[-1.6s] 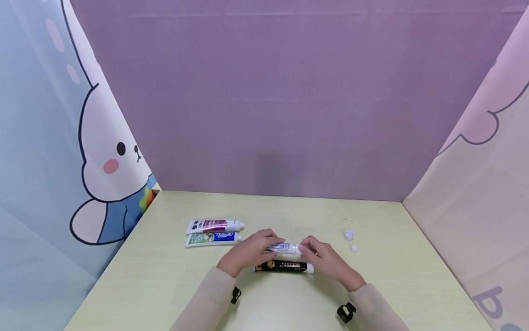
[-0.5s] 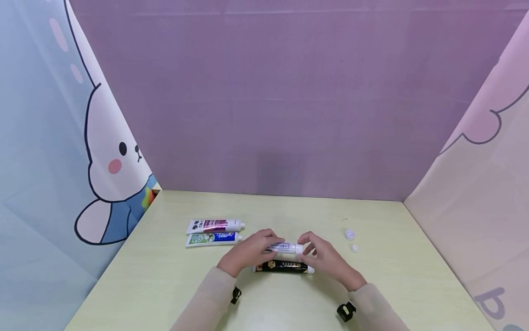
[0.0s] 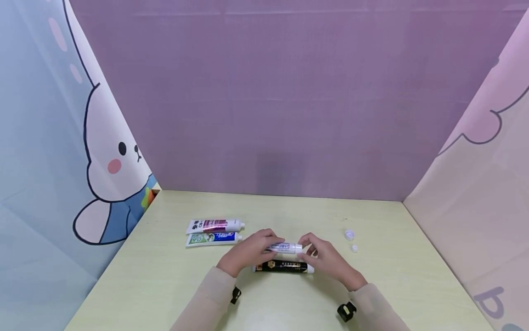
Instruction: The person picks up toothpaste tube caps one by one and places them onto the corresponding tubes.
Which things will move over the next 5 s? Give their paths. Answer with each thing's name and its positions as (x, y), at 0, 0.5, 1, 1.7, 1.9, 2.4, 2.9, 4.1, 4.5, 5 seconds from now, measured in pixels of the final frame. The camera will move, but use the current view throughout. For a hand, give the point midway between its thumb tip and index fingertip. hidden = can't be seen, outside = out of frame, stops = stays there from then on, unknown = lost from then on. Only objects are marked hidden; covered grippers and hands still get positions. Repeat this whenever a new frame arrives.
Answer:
white toothpaste cap: (301, 249) (299, 250) (301, 251) (302, 247) (302, 247) (301, 246) (302, 246) (308, 245) (313, 244) (313, 246)
left hand: (279, 248) (280, 248) (281, 249) (281, 247) (281, 247) (281, 247) (281, 247) (275, 249) (265, 249) (264, 248)
right hand: (297, 251) (298, 250) (299, 249) (298, 248) (299, 249) (299, 250) (299, 249) (302, 248) (307, 246) (307, 249)

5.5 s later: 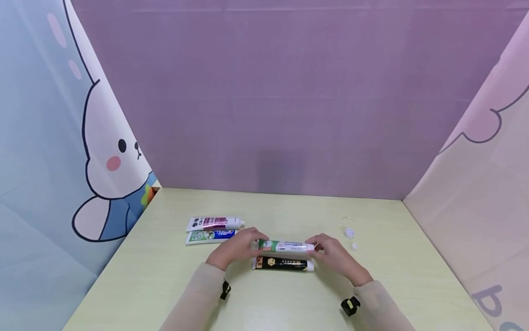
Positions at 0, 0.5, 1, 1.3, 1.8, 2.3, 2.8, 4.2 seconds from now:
left hand: (265, 248) (265, 250) (265, 251) (263, 250) (254, 244) (233, 238) (215, 236) (215, 235)
right hand: (306, 250) (304, 254) (304, 255) (303, 255) (306, 251) (314, 249) stops

